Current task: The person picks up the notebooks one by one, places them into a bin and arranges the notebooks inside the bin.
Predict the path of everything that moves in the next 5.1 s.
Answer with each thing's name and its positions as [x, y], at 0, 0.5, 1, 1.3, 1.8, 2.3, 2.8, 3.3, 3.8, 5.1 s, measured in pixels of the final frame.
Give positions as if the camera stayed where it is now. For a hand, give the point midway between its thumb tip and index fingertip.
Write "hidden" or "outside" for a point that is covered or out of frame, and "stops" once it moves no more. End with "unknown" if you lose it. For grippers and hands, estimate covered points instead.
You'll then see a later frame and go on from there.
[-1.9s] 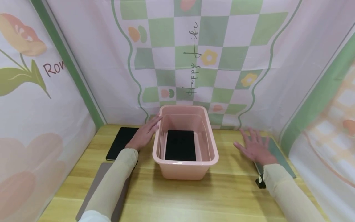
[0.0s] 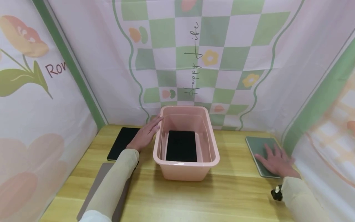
right hand: [269, 148] [275, 152] [277, 153] [279, 154] [282, 156] [283, 155] [284, 155] [285, 153] [285, 152] [287, 149]

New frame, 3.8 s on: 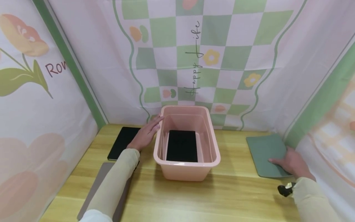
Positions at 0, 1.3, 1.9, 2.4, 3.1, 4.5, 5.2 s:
green notebook: [268, 155] [267, 154] [265, 154] [263, 152] [259, 146] [257, 138] [257, 133]
right hand: [286, 152] [289, 149] [286, 149] [285, 148] [280, 143] [278, 134] [280, 127]

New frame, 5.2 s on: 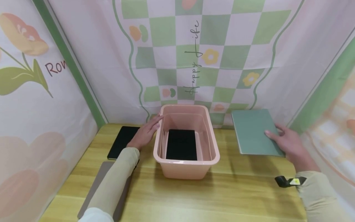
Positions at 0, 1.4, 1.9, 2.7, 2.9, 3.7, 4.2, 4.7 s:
green notebook: [256, 131] [246, 120] [240, 117] [229, 117] [226, 116] [217, 115] [211, 114] [206, 112]
right hand: [278, 126] [268, 115] [263, 112] [251, 110] [247, 110] [236, 108] [229, 106] [225, 105]

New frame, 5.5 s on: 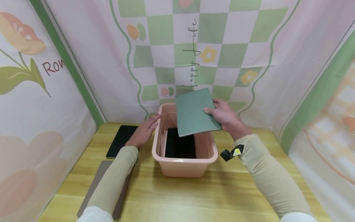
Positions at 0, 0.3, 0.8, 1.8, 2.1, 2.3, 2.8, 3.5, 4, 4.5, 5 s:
green notebook: [197, 112] [194, 112] [190, 114] [184, 118] [183, 120] [181, 121] [181, 122] [179, 125] [178, 130] [178, 134] [176, 135]
right hand: [214, 103] [212, 102] [208, 102] [200, 108] [199, 108] [199, 108] [197, 106] [195, 109] [193, 111] [195, 118] [192, 121]

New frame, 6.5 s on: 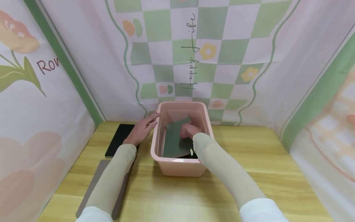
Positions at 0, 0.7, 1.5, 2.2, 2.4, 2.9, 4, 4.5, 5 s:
left hand: [166, 118] [166, 117] [167, 117] [168, 116] [169, 114] [170, 111] [160, 113] unknown

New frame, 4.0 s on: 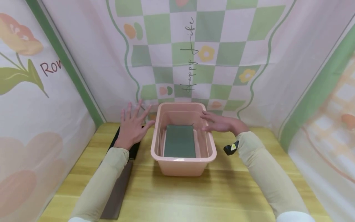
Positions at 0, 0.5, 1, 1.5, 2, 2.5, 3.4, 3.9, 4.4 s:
right hand: [208, 121] [209, 122] [210, 124] [214, 125] [214, 127] stops

